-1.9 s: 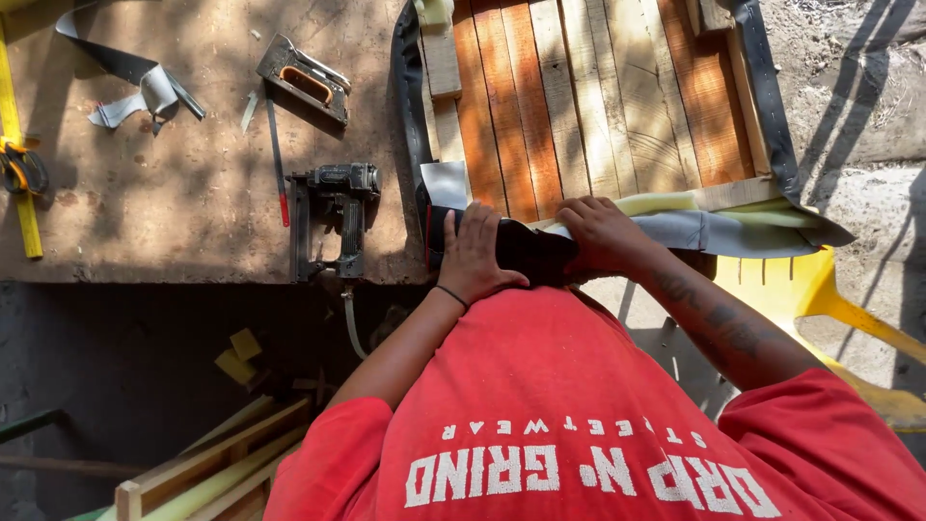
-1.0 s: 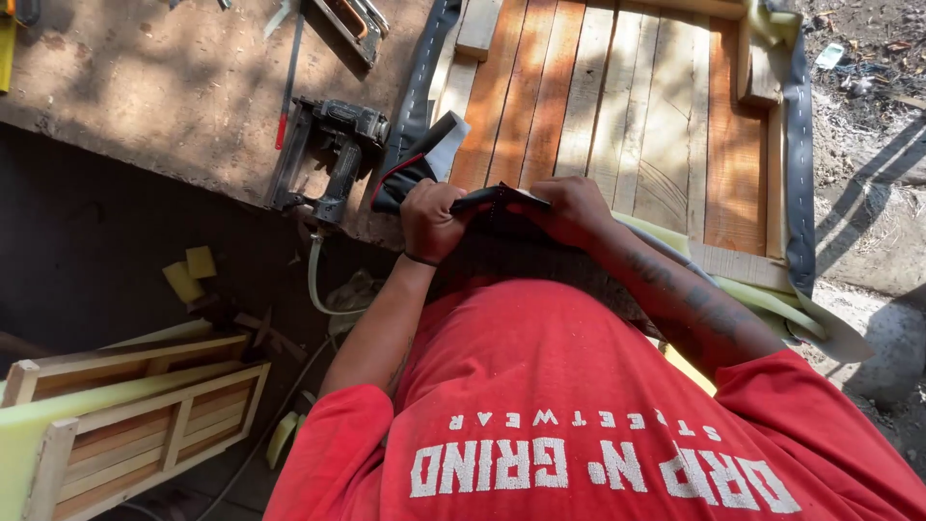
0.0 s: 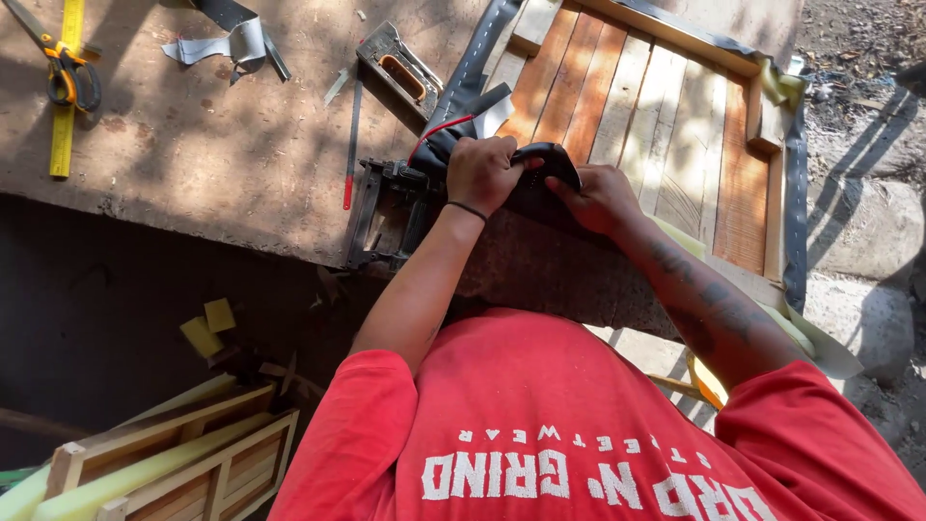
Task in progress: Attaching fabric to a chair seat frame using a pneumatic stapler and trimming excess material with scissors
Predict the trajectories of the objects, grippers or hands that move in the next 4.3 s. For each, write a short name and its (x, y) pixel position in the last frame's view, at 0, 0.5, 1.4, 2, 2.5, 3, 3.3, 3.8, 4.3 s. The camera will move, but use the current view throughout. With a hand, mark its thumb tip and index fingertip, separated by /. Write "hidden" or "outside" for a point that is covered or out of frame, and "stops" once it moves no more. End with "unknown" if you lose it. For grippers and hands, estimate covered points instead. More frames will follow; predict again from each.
wooden seat frame with black vinyl cover: (637, 137) (655, 128) (649, 136) (653, 140) (660, 144) (663, 133) (659, 140) (650, 130) (649, 129)
black pneumatic stapler: (391, 210) (390, 209) (500, 274) (518, 269) (534, 269) (567, 269) (583, 267) (476, 323) (469, 266)
left hand: (536, 161)/(506, 166) (430, 244)/(390, 200) (516, 301)/(508, 310) (535, 296)/(526, 302) (552, 302)/(542, 305) (577, 303)/(561, 304) (587, 299)/(572, 300) (499, 356)/(495, 363) (470, 306)/(463, 313)
right hand: (549, 182)/(576, 200) (559, 177)/(582, 197) (543, 225)/(551, 226) (544, 216)/(554, 222) (541, 199)/(563, 212) (545, 195)/(571, 208) (545, 198)/(565, 212) (478, 238)/(489, 211) (473, 207)/(490, 213)

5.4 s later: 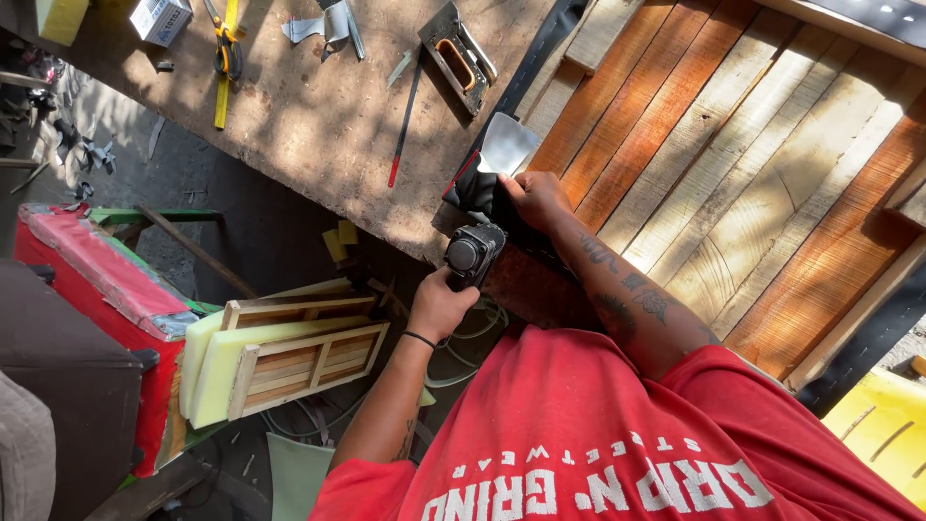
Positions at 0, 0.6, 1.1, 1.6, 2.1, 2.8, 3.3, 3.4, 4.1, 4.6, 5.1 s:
wooden seat frame with black vinyl cover: (731, 159) (721, 166) (715, 172) (710, 214) (719, 179) (738, 217) (735, 222) (739, 224) (754, 242) (753, 221) (713, 167)
black pneumatic stapler: (473, 255) (489, 271) (447, 278) (543, 136) (641, 169) (642, 177) stops
left hand: (467, 294)/(467, 290) (484, 310)/(484, 305) (448, 316)/(446, 302) (521, 189)/(548, 129) (637, 248)/(665, 217) (835, 464)/(763, 422) (766, 407)/(742, 400) (768, 407)/(745, 402) (755, 440)/(743, 397) (780, 391)/(754, 381) (784, 390)/(750, 370)
right hand: (501, 176)/(514, 201) (499, 177)/(509, 199) (498, 181)/(511, 199) (587, 353)/(577, 333) (793, 500)/(783, 484) (760, 425)/(752, 421) (771, 437)/(779, 426) (773, 451)/(783, 429) (796, 425)/(799, 424) (818, 429)/(820, 413) (798, 406)/(848, 397)

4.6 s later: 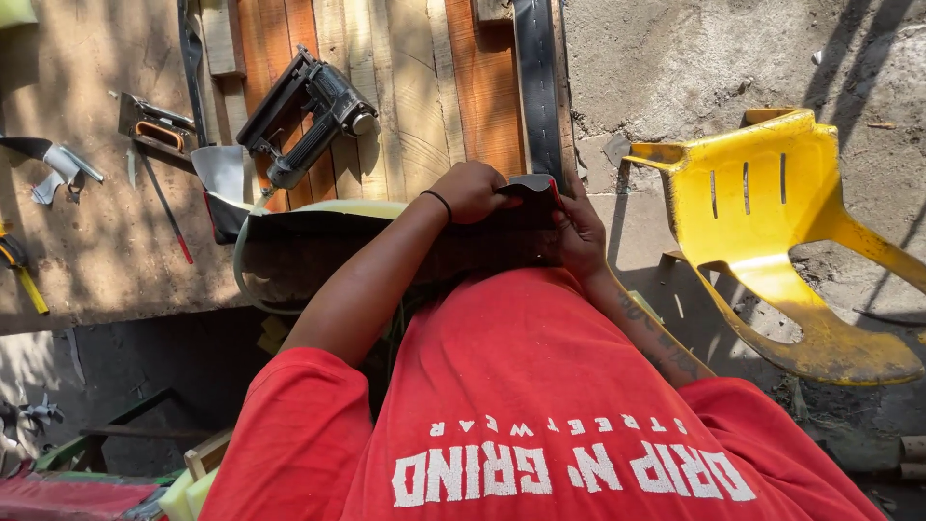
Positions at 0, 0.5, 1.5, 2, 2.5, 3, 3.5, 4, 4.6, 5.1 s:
wooden seat frame with black vinyl cover: (373, 94) (353, 77) (374, 109) (386, 109) (388, 105) (383, 103) (388, 105) (378, 114) (380, 109) (389, 120)
black pneumatic stapler: (305, 116) (305, 116) (439, 287) (549, 250) (556, 240) (541, 249) (488, 308) (468, 295) (483, 276) (516, 263)
left hand: (513, 203)/(502, 208) (519, 199)/(501, 203) (468, 305)/(465, 336) (558, 280)/(552, 296) (562, 270)/(560, 287) (550, 280)/(549, 297) (514, 330)/(518, 346) (486, 319)/(489, 333) (501, 304)/(498, 321) (532, 293)/(529, 313)
right hand: (555, 210)/(550, 198) (559, 205)/(588, 172) (546, 191)/(556, 166) (546, 189)/(560, 166) (545, 187)/(555, 170) (540, 181)/(547, 175) (491, 242)/(483, 193) (470, 199)/(498, 206) (465, 187)/(493, 191) (462, 188)/(491, 190)

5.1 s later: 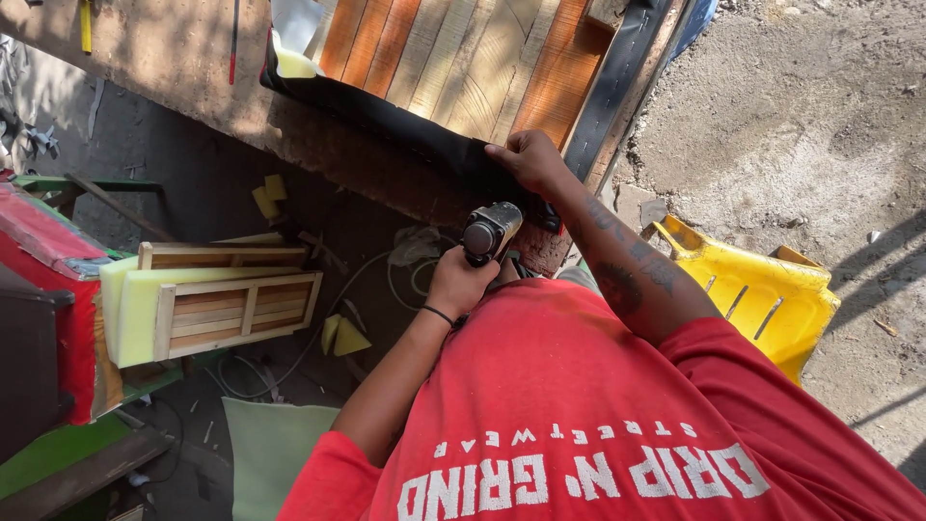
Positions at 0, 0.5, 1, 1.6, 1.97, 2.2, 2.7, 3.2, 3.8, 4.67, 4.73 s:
wooden seat frame with black vinyl cover: (463, 51) (468, 59) (464, 60) (461, 43) (457, 27) (460, 21) (469, 28) (474, 36) (458, 10) outside outside
black pneumatic stapler: (491, 233) (510, 231) (508, 235) (412, 252) (403, 202) (412, 187) (425, 199) (453, 216) (307, 214) outside (163, 1)
left hand: (489, 265)/(476, 279) (509, 264)/(495, 278) (507, 268)/(492, 282) (424, 280)/(417, 293) (405, 231)/(396, 246) (406, 217)/(400, 229) (422, 229)/(412, 242) (449, 245)/(439, 257) (308, 209)/(312, 210) outside outside
right hand: (491, 149)/(514, 166) (499, 139)/(523, 153) (495, 142)/(521, 156) (437, 175)/(463, 152) (451, 146)/(472, 156) (451, 137)/(471, 153) (454, 131)/(470, 149) (456, 128)/(471, 145) (463, 129)/(480, 142) (462, 185)/(467, 190) unknown

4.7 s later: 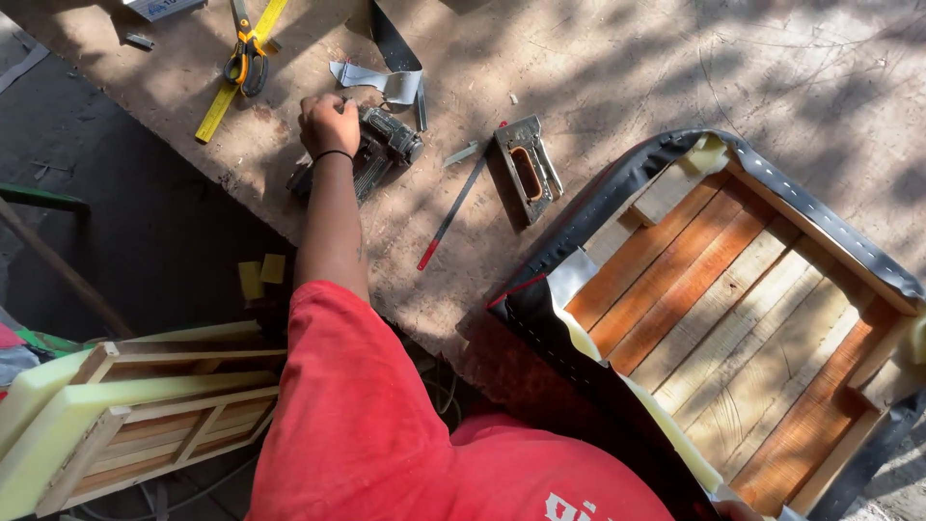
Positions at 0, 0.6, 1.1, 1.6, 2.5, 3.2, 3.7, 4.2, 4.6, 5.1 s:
wooden seat frame with black vinyl cover: (723, 336) (714, 330) (724, 325) (828, 439) (750, 377) (758, 379) (737, 369) (737, 377) (727, 390) (731, 385)
orange and black scissors: (247, 58) (261, 92) (407, 141) outside outside outside outside outside outside outside
left hand: (350, 102)/(345, 107) (275, 88)/(243, 93) (389, 173)/(402, 170) outside outside/(783, 506) outside outside outside outside outside

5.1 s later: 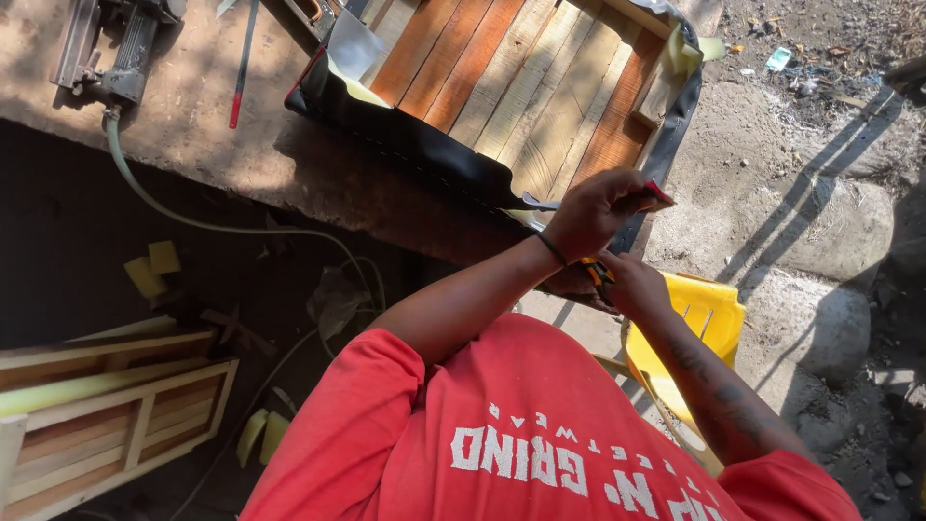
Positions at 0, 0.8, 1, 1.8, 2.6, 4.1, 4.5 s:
wooden seat frame with black vinyl cover: (499, 80) (511, 77) (511, 79) (495, 60) (463, 56) (462, 59) (507, 79)
orange and black scissors: (593, 269) (568, 257) (538, 242) (510, 237) (444, 203) (398, 195) (484, 270)
strip of black vinyl and foam: (639, 198) (574, 206) (579, 194) (541, 163) (486, 170) (402, 62) (397, 110)
left hand: (649, 201)/(646, 188) (517, 215)/(514, 207) (521, 210)/(524, 205) (525, 174)/(537, 160) (527, 177)/(529, 159) (403, 41)/(399, 30) (329, 95)/(298, 111)
right hand: (596, 282)/(594, 254) (567, 287)/(577, 246) (536, 259)/(539, 218) (505, 249)/(512, 211) (475, 223)/(487, 215) (404, 197)/(408, 157) (474, 300)/(493, 261)

